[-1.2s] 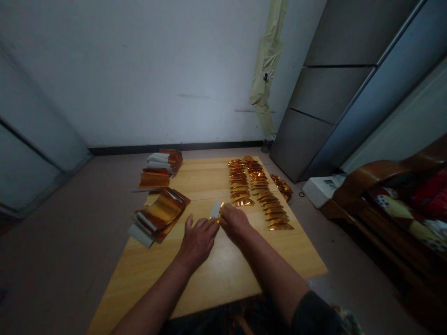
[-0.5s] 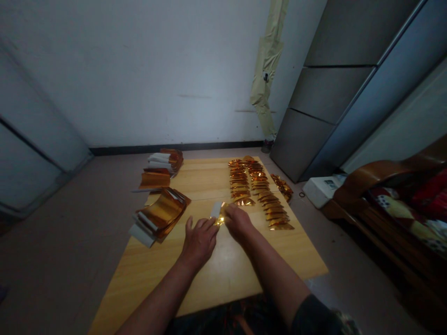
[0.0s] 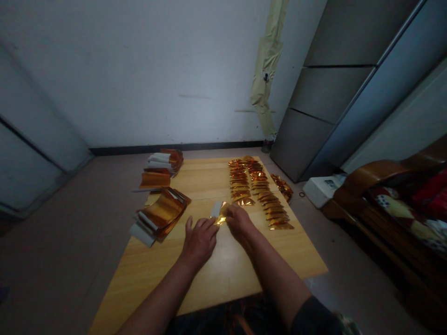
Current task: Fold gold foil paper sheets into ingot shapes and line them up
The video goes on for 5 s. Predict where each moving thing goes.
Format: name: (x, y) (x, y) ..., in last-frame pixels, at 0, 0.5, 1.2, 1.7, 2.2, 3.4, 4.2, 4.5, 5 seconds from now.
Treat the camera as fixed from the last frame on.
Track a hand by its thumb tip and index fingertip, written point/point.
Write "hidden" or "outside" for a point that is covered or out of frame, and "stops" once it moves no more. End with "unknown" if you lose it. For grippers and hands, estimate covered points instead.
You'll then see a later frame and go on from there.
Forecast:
left hand: (214, 233)/(220, 228) (213, 233)/(221, 227) (215, 233)/(220, 228) (212, 220)/(213, 220) (215, 222)/(217, 223) (217, 226)/(219, 224) (215, 227)/(220, 225) (219, 229)/(223, 226) (217, 233)/(223, 229)
right hand: (229, 220)/(224, 218) (223, 221)/(223, 217) (226, 216)/(223, 215) (220, 228)/(218, 228) (226, 233)/(223, 231) (225, 225)/(225, 228) (231, 221)/(230, 225) (229, 222)/(229, 225) (227, 218)/(229, 221)

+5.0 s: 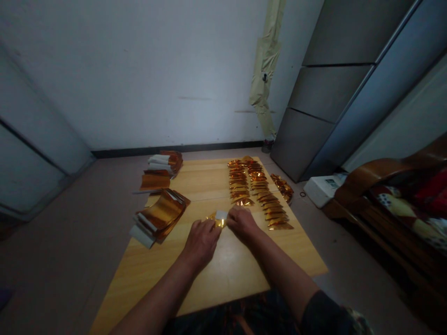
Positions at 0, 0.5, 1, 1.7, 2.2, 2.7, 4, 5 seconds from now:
left hand: (217, 233)/(222, 230) (218, 234)/(222, 232) (221, 237)/(224, 227) (220, 232)/(222, 228) (211, 226)/(217, 223) (211, 225)/(217, 229) (216, 231)/(216, 231) (216, 231)/(216, 230)
right hand: (227, 218)/(229, 222) (227, 218)/(229, 221) (229, 218)/(229, 220) (234, 220)/(227, 220) (225, 234)/(222, 231) (223, 228)/(223, 230) (220, 231)/(219, 232) (218, 225)/(221, 227)

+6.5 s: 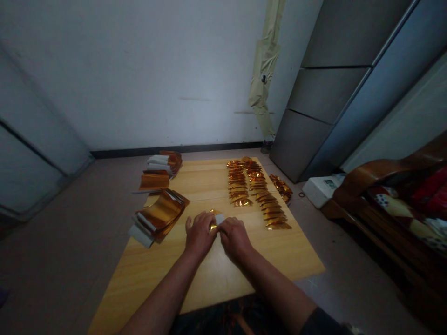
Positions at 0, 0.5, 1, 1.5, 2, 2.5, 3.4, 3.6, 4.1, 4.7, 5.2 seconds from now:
left hand: (216, 226)/(216, 222) (211, 228)/(215, 227) (214, 226)/(219, 222) (216, 223)/(217, 222) (214, 225)/(216, 221) (212, 222)/(214, 222) (207, 215)/(212, 208) (207, 216)/(211, 206) (209, 213)/(211, 210) (209, 212)/(211, 211) (211, 214)/(213, 215)
right hand: (223, 230)/(219, 233) (219, 233)/(218, 232) (224, 224)/(224, 227) (221, 225)/(222, 226) (219, 225)/(222, 223) (220, 224)/(222, 222) (224, 216)/(223, 216) (225, 215)/(223, 216) stops

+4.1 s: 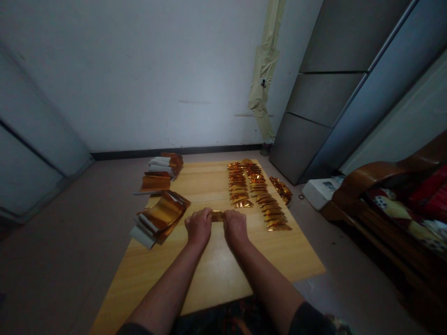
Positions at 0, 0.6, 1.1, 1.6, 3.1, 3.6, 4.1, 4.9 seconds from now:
left hand: (209, 214)/(212, 212) (209, 214)/(211, 212) (212, 215)/(214, 216) (213, 217)/(217, 217) (206, 218)/(214, 213) (205, 217)/(215, 214) (203, 224)/(208, 224) (201, 229)/(206, 228)

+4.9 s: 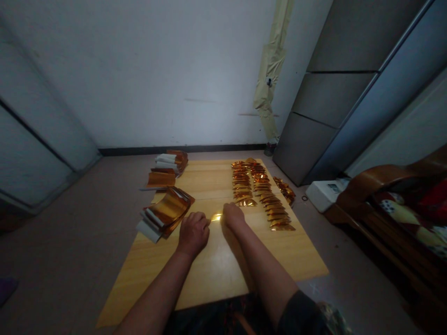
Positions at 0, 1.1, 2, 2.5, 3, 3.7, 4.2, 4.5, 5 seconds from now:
left hand: (205, 226)/(210, 225) (205, 227)/(207, 228) (215, 214)/(215, 215) (216, 215)/(217, 215) (219, 216)/(222, 212) (221, 222)/(224, 212) (220, 219)/(220, 213) (220, 217)/(220, 214) (215, 216)/(217, 213)
right hand: (224, 214)/(223, 211) (212, 218)/(213, 213) (219, 209)/(217, 210) (227, 209)/(223, 210) (232, 211)/(229, 213) (230, 220)/(227, 222) (227, 220)/(227, 219) (226, 218)/(226, 217) (224, 214)/(224, 215)

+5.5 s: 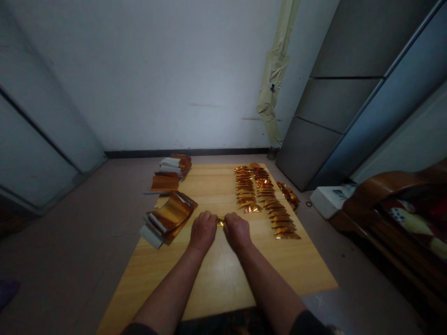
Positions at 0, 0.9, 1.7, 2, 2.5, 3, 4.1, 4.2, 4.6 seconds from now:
left hand: (217, 219)/(217, 221) (214, 220)/(221, 217) (211, 219)/(219, 212) (211, 219)/(216, 210) (210, 220)/(217, 210) (213, 215)/(215, 218) (210, 218)/(215, 212) stops

